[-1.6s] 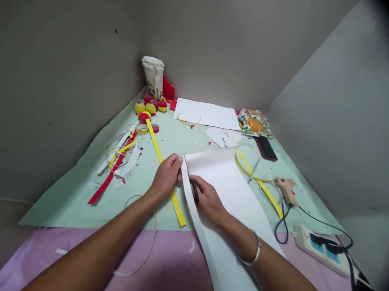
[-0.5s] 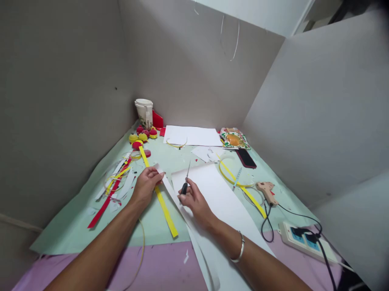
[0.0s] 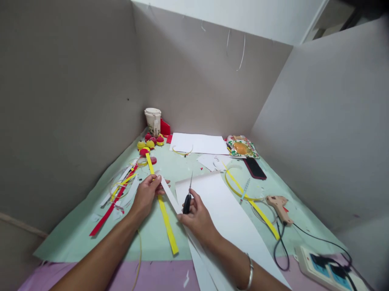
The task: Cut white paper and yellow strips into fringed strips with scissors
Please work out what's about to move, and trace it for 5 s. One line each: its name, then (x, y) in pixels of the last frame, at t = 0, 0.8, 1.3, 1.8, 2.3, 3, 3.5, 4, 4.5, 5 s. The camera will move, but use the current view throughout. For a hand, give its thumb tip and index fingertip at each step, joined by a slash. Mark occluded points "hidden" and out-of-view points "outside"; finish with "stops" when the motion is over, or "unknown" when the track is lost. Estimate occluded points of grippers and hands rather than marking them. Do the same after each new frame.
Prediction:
black-handled scissors: (188, 196) (205, 190) (207, 189) (211, 190) (210, 188) (210, 189) (210, 188) (210, 188) (204, 195) (207, 200)
large white paper sheet: (222, 230) (222, 230) (213, 228) stops
yellow strip with white paper backing: (185, 226) (194, 211) (203, 223) (203, 222) (204, 225) (204, 225) (206, 225) (205, 223) (198, 216) (197, 213)
thin pale curled hoop strip: (128, 263) (128, 263) (128, 263) (128, 263) (128, 263) (128, 263) (123, 260) (139, 184) stops
left hand: (164, 174)/(162, 178) (184, 205)/(188, 195) (177, 196)/(181, 187) (164, 180)/(166, 176) (171, 182)/(172, 178) (178, 186)/(179, 179) (136, 231)/(135, 236) (178, 180)/(176, 180) (194, 181)/(192, 182) (189, 180)/(190, 180)
right hand: (178, 214)/(188, 189) (193, 197)/(206, 187) (197, 198)/(210, 184) (200, 197)/(212, 185) (199, 197)/(211, 184) (199, 197)/(212, 184) (200, 198)/(211, 184) (200, 197)/(211, 184) (195, 209)/(205, 189) (198, 215)/(208, 194)

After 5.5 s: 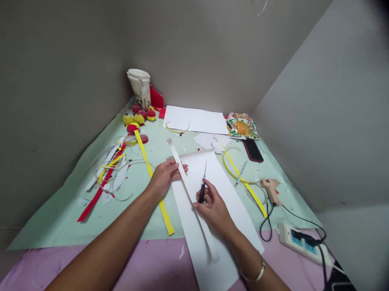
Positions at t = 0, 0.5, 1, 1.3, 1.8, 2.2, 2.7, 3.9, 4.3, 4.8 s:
black-handled scissors: (203, 187) (204, 186) (225, 178) (219, 181) (210, 186) (205, 195) (207, 205) (211, 205) (204, 194) (205, 192)
large white paper sheet: (210, 212) (210, 212) (210, 212) (210, 212) (210, 212) (210, 212) (210, 212) (206, 207) (186, 187) (190, 184)
yellow strip with white paper backing: (191, 197) (190, 193) (118, 85) (199, 186) (200, 186) (193, 196) (198, 201) (201, 199) (196, 187) (195, 185)
left hand: (181, 164)/(182, 163) (182, 164)/(183, 162) (143, 104)/(141, 86) (196, 183)/(205, 177) (200, 191)/(202, 183) (194, 167)/(193, 164) (199, 150)/(194, 146) (193, 189)/(189, 172) (183, 163)/(183, 152) (197, 184)/(198, 189)
right hand: (195, 203)/(202, 180) (195, 203)/(203, 180) (217, 185)/(222, 173) (220, 184)/(218, 177) (201, 198)/(206, 182) (198, 213)/(200, 190) (203, 223)/(201, 199) (208, 224)/(204, 201) (201, 210)/(199, 191) (200, 208)/(199, 189)

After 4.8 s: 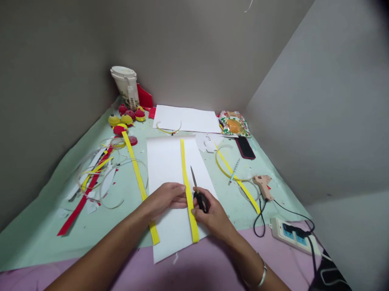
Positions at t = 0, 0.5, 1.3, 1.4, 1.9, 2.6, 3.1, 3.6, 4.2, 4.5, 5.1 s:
black-handled scissors: (199, 194) (198, 196) (203, 192) (205, 192) (204, 198) (201, 209) (199, 209) (199, 209) (198, 208) (198, 208) (201, 208)
yellow strip with white paper backing: (187, 188) (179, 182) (181, 169) (177, 169) (166, 163) stops
left hand: (190, 187)/(191, 191) (180, 176)/(181, 173) (200, 198)/(199, 198) (197, 194)/(196, 195) (191, 192)/(190, 188) (187, 188)/(187, 184) stops
right hand: (193, 210)/(192, 191) (194, 212)/(193, 194) (196, 210)/(199, 188) (198, 206)/(201, 188) (215, 201)/(202, 196) (198, 221)/(196, 205) (197, 223)/(195, 206) (196, 222)/(194, 204) (197, 220)/(193, 204) (197, 219)/(193, 207) (199, 217)/(195, 203)

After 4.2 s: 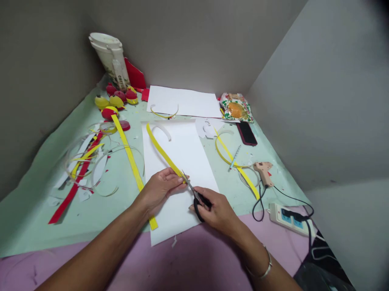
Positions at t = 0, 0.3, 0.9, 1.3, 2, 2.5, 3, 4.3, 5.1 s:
yellow strip with white paper backing: (159, 148) (158, 148) (159, 148) (162, 150) (161, 151) (162, 150) (163, 151) (166, 150) (167, 150)

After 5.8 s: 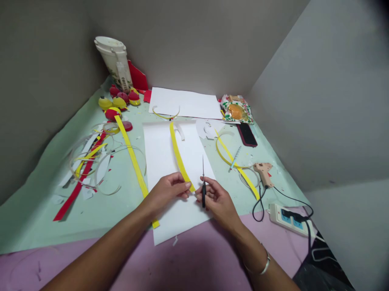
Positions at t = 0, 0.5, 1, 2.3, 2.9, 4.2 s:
black-handled scissors: (204, 186) (202, 187) (198, 206) (197, 213) (201, 207) (196, 211)
yellow strip with white paper backing: (177, 154) (180, 155) (177, 172) (176, 167) (177, 166) (176, 153)
left hand: (193, 184)/(191, 185) (198, 191)/(196, 192) (174, 145)/(173, 150) (169, 147)/(166, 140) (192, 197)/(187, 201) (186, 185)/(182, 181)
right hand: (197, 195)/(199, 180) (192, 197)/(197, 181) (192, 219)/(193, 202) (188, 225)/(193, 208) (190, 219)/(196, 201) (191, 221)/(191, 210)

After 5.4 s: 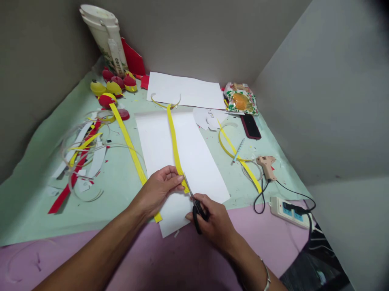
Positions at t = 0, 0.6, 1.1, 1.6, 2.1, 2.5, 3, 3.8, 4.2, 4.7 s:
black-handled scissors: (194, 205) (195, 205) (194, 204) (195, 203) (194, 204) (194, 203) (194, 203) (194, 203) (201, 191) (193, 194)
left hand: (187, 178)/(182, 175) (186, 177)/(182, 175) (187, 177)/(183, 177) (187, 177)/(182, 178) (187, 177)/(183, 179) (186, 177)/(183, 180) (186, 177)/(183, 181) (187, 178)/(183, 182) (189, 180)/(184, 183) (189, 180)/(185, 184)
right hand: (189, 215)/(188, 202) (187, 218)/(189, 203) (188, 217)/(189, 203) (190, 214)/(190, 202) (188, 215)/(189, 202) (188, 215)/(188, 202) (188, 213)/(188, 202) (187, 212)/(188, 201) (190, 198)/(195, 185) (183, 205)/(188, 189)

